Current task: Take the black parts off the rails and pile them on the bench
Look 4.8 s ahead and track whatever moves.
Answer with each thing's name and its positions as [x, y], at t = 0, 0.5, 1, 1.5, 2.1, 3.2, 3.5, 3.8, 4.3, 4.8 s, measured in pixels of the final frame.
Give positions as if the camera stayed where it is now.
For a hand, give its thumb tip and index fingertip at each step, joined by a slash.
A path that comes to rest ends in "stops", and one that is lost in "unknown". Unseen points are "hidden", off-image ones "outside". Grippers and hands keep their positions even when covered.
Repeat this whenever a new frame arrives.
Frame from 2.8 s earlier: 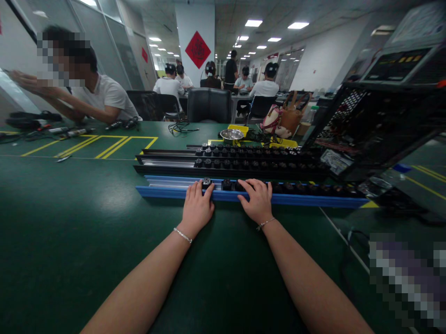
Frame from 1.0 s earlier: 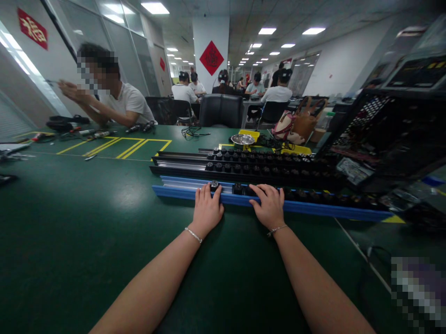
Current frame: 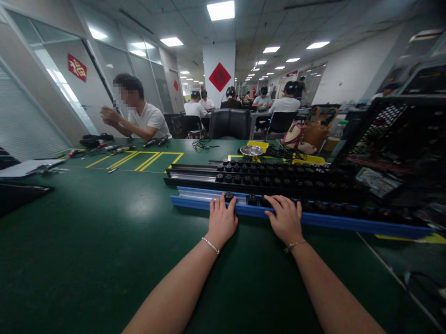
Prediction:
black plastic part with round top: [229, 198] [226, 197] [223, 197] [222, 196] [222, 196] [215, 195] stops
left hand: [234, 214]/[235, 197] [233, 214]/[232, 196] [231, 212]/[228, 196] [230, 212]/[227, 196] [231, 212]/[228, 196] [228, 210]/[219, 194] stops
right hand: [269, 209]/[265, 198] [270, 210]/[266, 198] [270, 210]/[265, 198] [270, 210]/[265, 198] [272, 209]/[266, 198] [273, 208]/[267, 198] [273, 209]/[267, 198] [274, 209]/[267, 198] [274, 210]/[268, 197] [264, 215]/[254, 200]

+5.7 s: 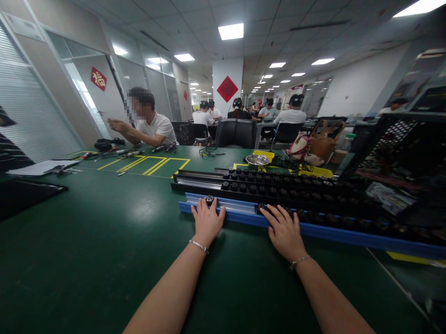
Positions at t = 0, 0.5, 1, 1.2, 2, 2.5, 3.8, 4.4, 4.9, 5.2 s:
black plastic part with round top: [209, 200] [208, 201] [206, 200] [203, 200] [202, 201] [198, 200] [190, 199] stops
left hand: [223, 208]/[215, 199] [219, 207]/[214, 199] [216, 206]/[212, 199] [213, 206]/[210, 199] [211, 206]/[208, 198] [207, 204]/[204, 198] [194, 200]/[197, 196] stops

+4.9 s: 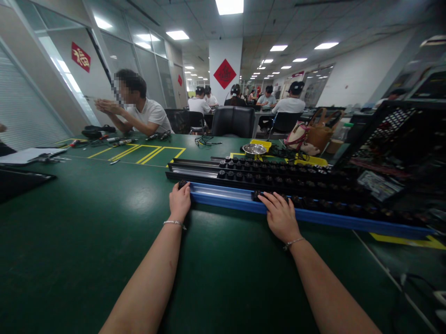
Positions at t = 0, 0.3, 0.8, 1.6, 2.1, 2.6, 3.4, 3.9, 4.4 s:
black plastic part with round top: [183, 185] [182, 185] [174, 185] [143, 187] [116, 197] stops
black plastic part with round top: [256, 196] [256, 196] [256, 196] [256, 196] [256, 196] [256, 196] [257, 196] [249, 195] [242, 194]
left hand: [187, 188]/[189, 183] [187, 188]/[189, 183] [179, 187]/[180, 183] [149, 188]/[151, 186] [123, 195]/[125, 196] [134, 191]/[129, 187] [236, 209]/[235, 195] [236, 211]/[236, 193] [242, 217]/[246, 195]
right hand: [271, 210]/[259, 196] [271, 211]/[259, 197] [272, 211]/[260, 197] [272, 212]/[260, 197] [273, 212]/[260, 196] [271, 212]/[259, 197] [263, 211]/[258, 198] [255, 216]/[247, 202] [254, 219]/[244, 208]

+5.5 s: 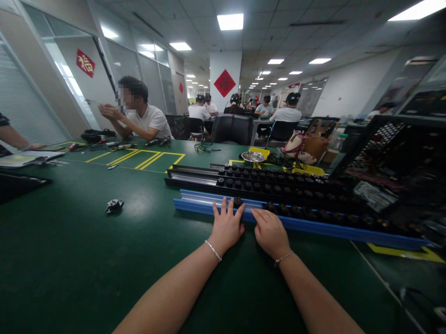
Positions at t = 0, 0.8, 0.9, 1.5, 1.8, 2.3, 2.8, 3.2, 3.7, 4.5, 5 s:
black plastic part with round top: [238, 202] [234, 201] [233, 201] [228, 200] [226, 200] [221, 200] [217, 198] [212, 197] [207, 196] [199, 195] [196, 195]
left hand: [243, 225]/[244, 205] [239, 220]/[241, 203] [239, 220]/[241, 203] [234, 217]/[234, 201] [232, 217]/[231, 200] [229, 216]/[227, 199] [225, 212]/[222, 198] [221, 207]/[218, 198] [213, 203]/[214, 196] [202, 199]/[204, 195] [202, 198]/[202, 195]

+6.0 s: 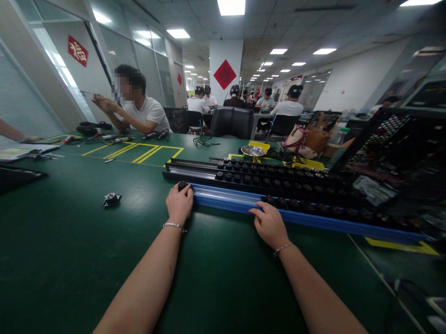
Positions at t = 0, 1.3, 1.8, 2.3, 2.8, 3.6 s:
black plastic part with round top: [183, 186] [158, 188] [142, 191] [125, 193] stops
black plastic part with round top: [270, 200] [270, 200] [270, 200] [269, 199] [268, 200] [257, 199]
left hand: [189, 190]/[189, 185] [164, 189]/[166, 187] unknown
right hand: [258, 216]/[249, 211] [258, 215]/[251, 213] [259, 217]/[251, 213] [267, 212]/[260, 202] [271, 210]/[270, 193] [265, 212]/[261, 195]

